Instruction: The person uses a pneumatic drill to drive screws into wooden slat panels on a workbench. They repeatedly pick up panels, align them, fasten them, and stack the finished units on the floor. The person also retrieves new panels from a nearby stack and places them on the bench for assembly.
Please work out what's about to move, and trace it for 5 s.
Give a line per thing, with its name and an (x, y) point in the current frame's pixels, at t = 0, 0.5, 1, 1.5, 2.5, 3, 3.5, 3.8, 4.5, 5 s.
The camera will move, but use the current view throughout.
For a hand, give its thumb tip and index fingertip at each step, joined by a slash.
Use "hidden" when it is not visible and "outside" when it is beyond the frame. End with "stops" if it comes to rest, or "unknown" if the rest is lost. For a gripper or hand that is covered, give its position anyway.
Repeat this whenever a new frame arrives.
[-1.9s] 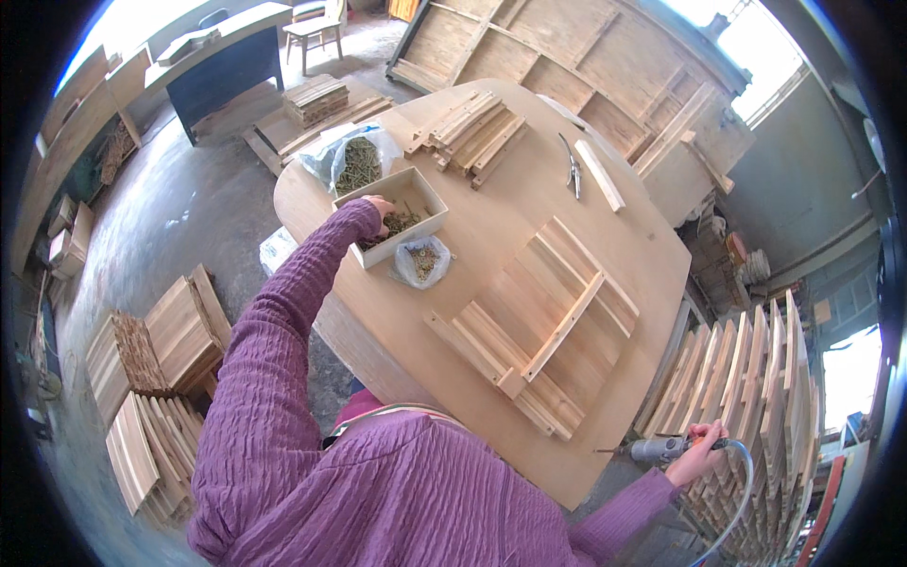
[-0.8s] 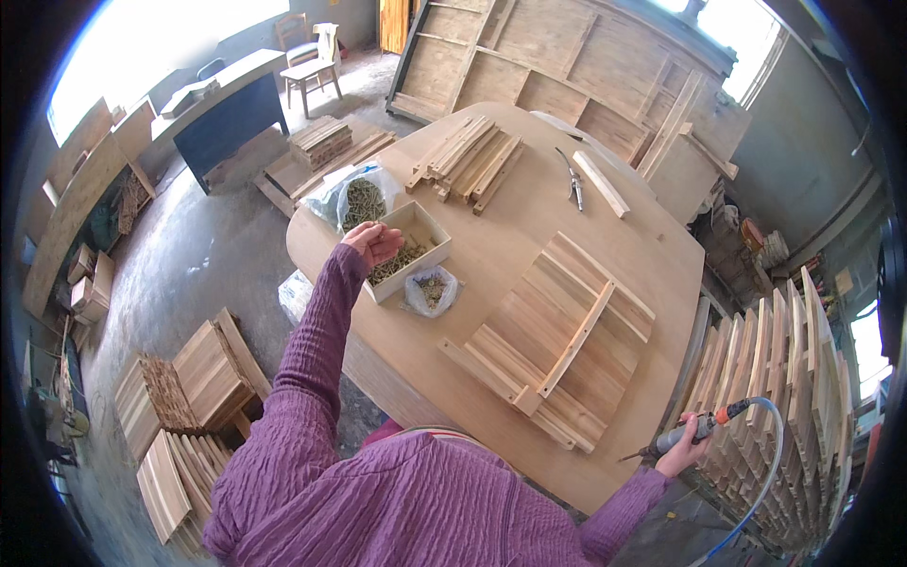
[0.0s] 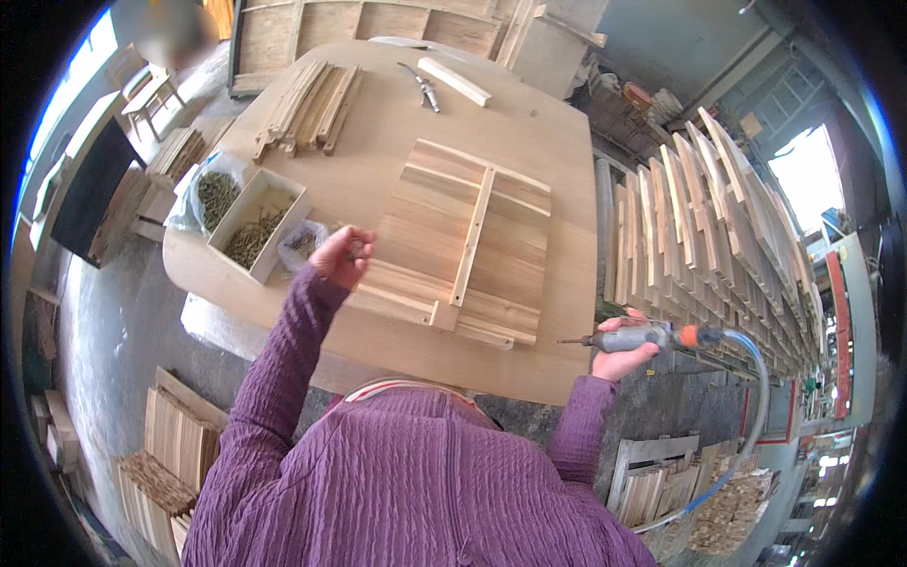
pneumatic screwdriver with blue hose: (633, 337) (634, 373) (627, 373) (628, 356) (637, 360) (640, 353) (615, 325) (607, 321) (671, 341) (689, 375)
long brass screw: hidden hidden hidden hidden hidden hidden hidden (506, 260) (502, 263) (571, 281)
left hand: (346, 229)/(357, 231) (484, 303)/(489, 309) (478, 295)/(481, 302) (461, 281)/(476, 293) (422, 254)/(407, 245) (451, 265)/(451, 258) (509, 260)/(506, 278) (502, 248)/(503, 265) (516, 282)/(522, 302) (313, 247)/(307, 245)
right hand: (657, 350)/(631, 311) (666, 419)/(631, 335) (655, 424)/(629, 336) (657, 408)/(632, 316) (666, 408)/(642, 318) (680, 387)/(660, 319) (686, 379)/(644, 288) (684, 380)/(639, 281) (706, 402)/(686, 300) (709, 431)/(713, 344)

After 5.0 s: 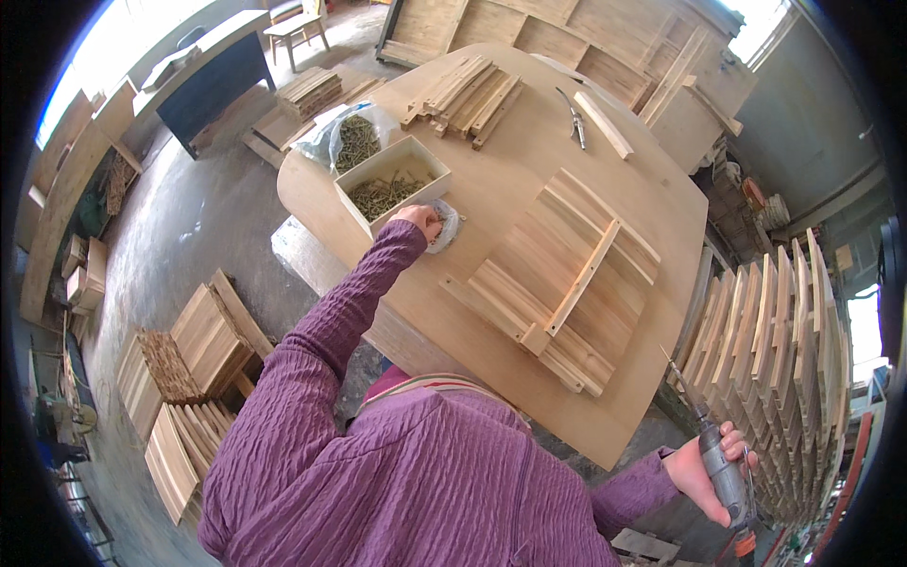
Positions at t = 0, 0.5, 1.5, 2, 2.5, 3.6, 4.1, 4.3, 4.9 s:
pneumatic screwdriver with blue hose: (724, 473) (715, 490) (690, 529) (683, 500) (679, 464) (651, 311) (643, 304) (638, 301) (633, 305)
long brass screw: (665, 353) (697, 381) (709, 453) (616, 376) (600, 360) hidden hidden hidden hidden
left hand: (439, 226)/(433, 222) (421, 217)/(420, 214) (515, 268)/(520, 265) (568, 343)/(574, 342) (561, 340)/(568, 338) (544, 309)/(554, 290) (563, 310)/(564, 292) (565, 313)/(570, 295) (562, 307)/(557, 301)
right hand: (718, 529)/(753, 453) (690, 546)/(742, 468) (661, 563)/(712, 500) (661, 549)/(697, 470) (665, 510)/(680, 418) (655, 324)/(623, 284) (641, 315)/(615, 283) (636, 313)/(610, 282) (627, 317)/(606, 287)

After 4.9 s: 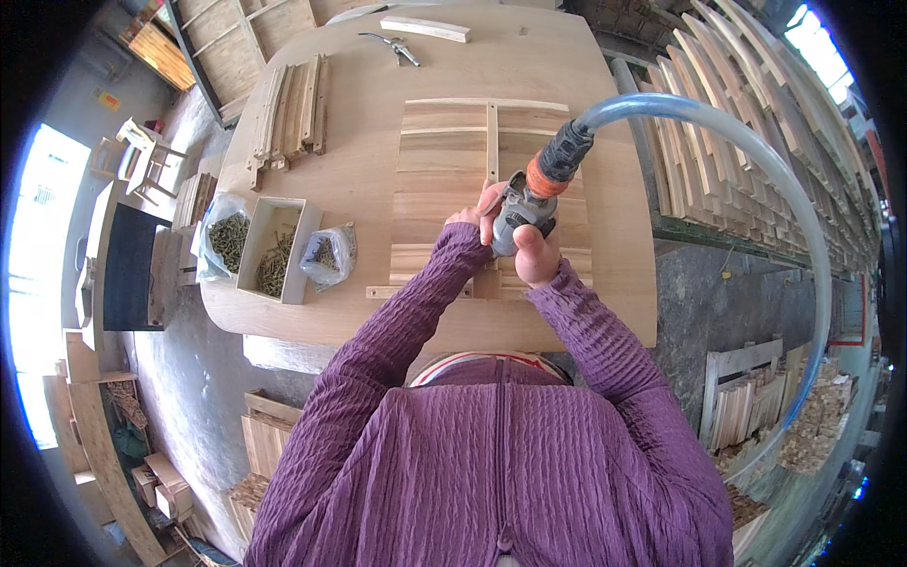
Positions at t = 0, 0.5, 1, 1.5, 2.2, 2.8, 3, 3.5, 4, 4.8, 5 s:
pneumatic screwdriver with blue hose: (527, 210) (525, 209) (535, 216) (533, 355) (521, 370) (531, 368) (552, 355) (581, 317) (562, 278) (513, 211) (519, 187)
left hand: (497, 229)/(491, 225) (431, 190)/(445, 189) (418, 258)/(418, 254) (424, 262)/(429, 263) (422, 256)/(435, 257) (353, 256)/(347, 252) (348, 254)/(345, 252) (324, 238)/(326, 235) (449, 205)/(454, 201) (459, 208)/(465, 202) (474, 204)/(482, 194)
right hand: (522, 235)/(489, 208) (521, 228)/(489, 199) (546, 226)/(511, 193) (584, 436)/(494, 300) (561, 451)/(497, 309) (563, 462)/(523, 305) (570, 443)/(536, 286) (598, 404)/(569, 257) (586, 387)/(536, 217) (540, 300)/(495, 173) (539, 249)/(505, 146)

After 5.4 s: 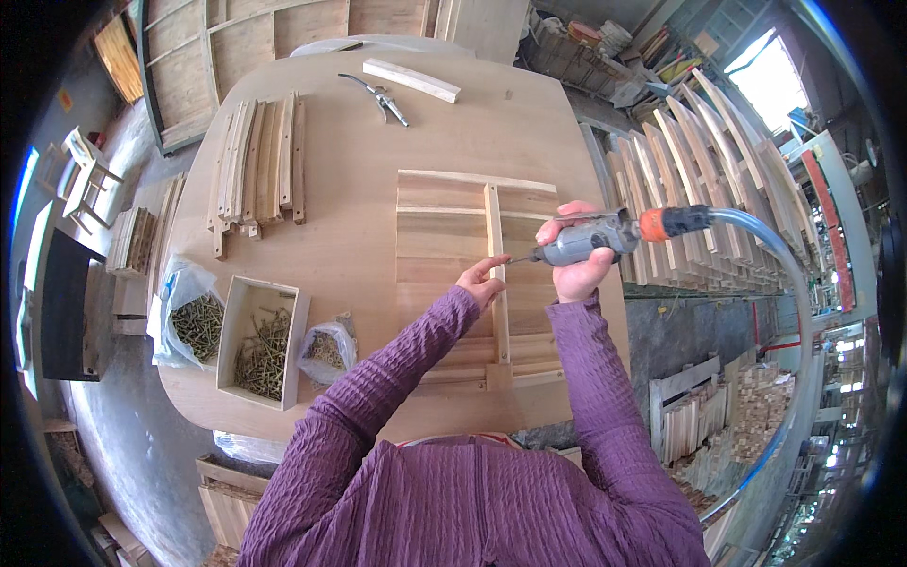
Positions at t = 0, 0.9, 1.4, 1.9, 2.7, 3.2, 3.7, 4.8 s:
pneumatic screwdriver with blue hose: (588, 240) (565, 224) (575, 233) (577, 392) (618, 433) (613, 433) (599, 428) (621, 410)
left hand: (503, 286)/(508, 260) (470, 313)/(468, 303) (479, 320)/(478, 316) (415, 314)/(419, 326) (416, 334)/(428, 348) (366, 322)/(359, 309) (363, 323)/(357, 310) (324, 343)/(321, 344)
right hand: (609, 258)/(567, 208) (574, 223)/(541, 202) (578, 221)/(554, 201) (568, 413)/(521, 337) (605, 436)/(554, 364) (596, 453)/(553, 376) (582, 445)/(542, 375) (631, 443)/(583, 362)

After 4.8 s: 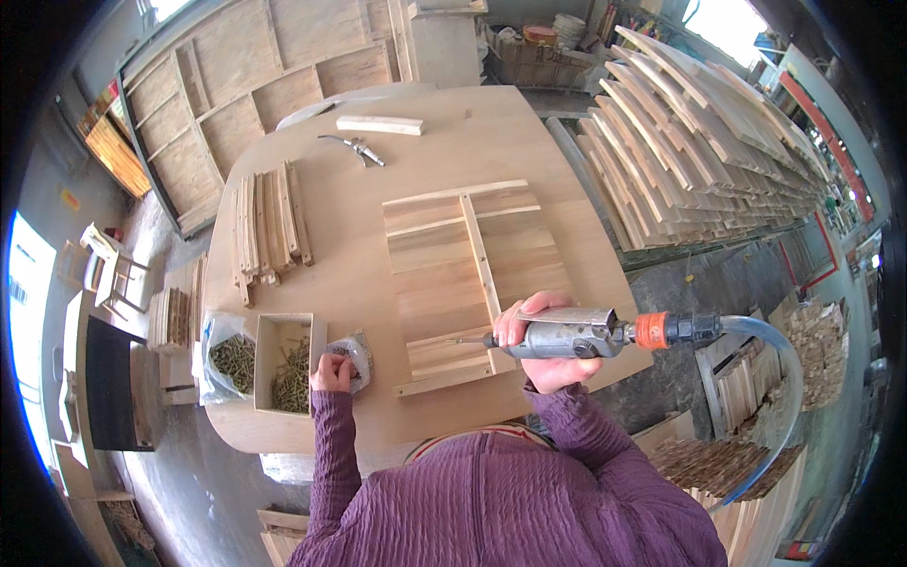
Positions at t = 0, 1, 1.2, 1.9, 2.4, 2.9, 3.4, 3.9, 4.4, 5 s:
pneumatic screwdriver with blue hose: (570, 335) (587, 288) (574, 275) (508, 131) (485, 129) (502, 132) (623, 272) (618, 300) stops
left hand: (347, 360)/(345, 361) (433, 277)/(438, 272) (435, 274)/(441, 269) (476, 216)/(474, 191) (481, 265)/(474, 240) (477, 357)/(482, 324) (479, 356)/(483, 330) (469, 347)/(472, 328) (498, 320)/(460, 295) (455, 301)/(442, 301)
right hand: (599, 371)/(533, 305) (621, 351)/(551, 249) (612, 329)/(540, 240) (510, 131)/(492, 124) (486, 122)/(472, 129) (514, 124)/(495, 122) (639, 260)/(608, 253) (594, 261)/(578, 261) (573, 321)/(577, 309) (583, 325)/(582, 315)

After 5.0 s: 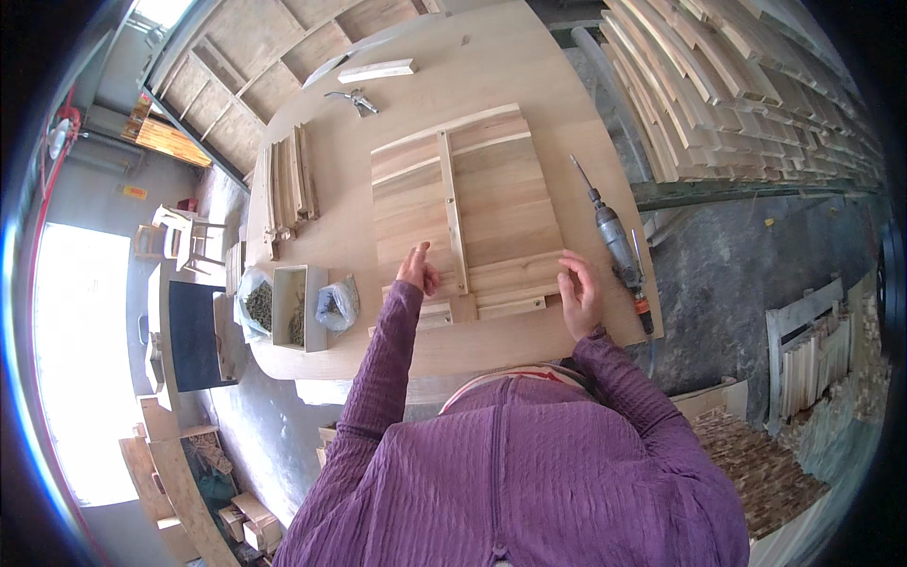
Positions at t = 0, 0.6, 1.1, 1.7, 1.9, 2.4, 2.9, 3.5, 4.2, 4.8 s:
wooden panel with center batten: (462, 210) (460, 195) (457, 155) (327, 214) (337, 239) (375, 284) (376, 299) (378, 298) (378, 298) (387, 300)
left hand: (430, 245)/(431, 242) (467, 250)/(438, 215) (439, 221)/(416, 193) (395, 282)/(382, 263) (377, 295)/(377, 276) (406, 346)/(404, 322) (410, 363)/(407, 341) (411, 365)/(408, 343) (416, 366)/(411, 345) (435, 357)/(425, 341)
right hand: (565, 276)/(566, 263) (565, 277)/(565, 265) (544, 270)/(551, 229) (408, 335)/(396, 270) (421, 335)/(396, 288) (431, 362)/(404, 338) (445, 392)/(410, 369) (436, 404)/(404, 377) (460, 395)/(428, 364) (418, 265)/(408, 231)

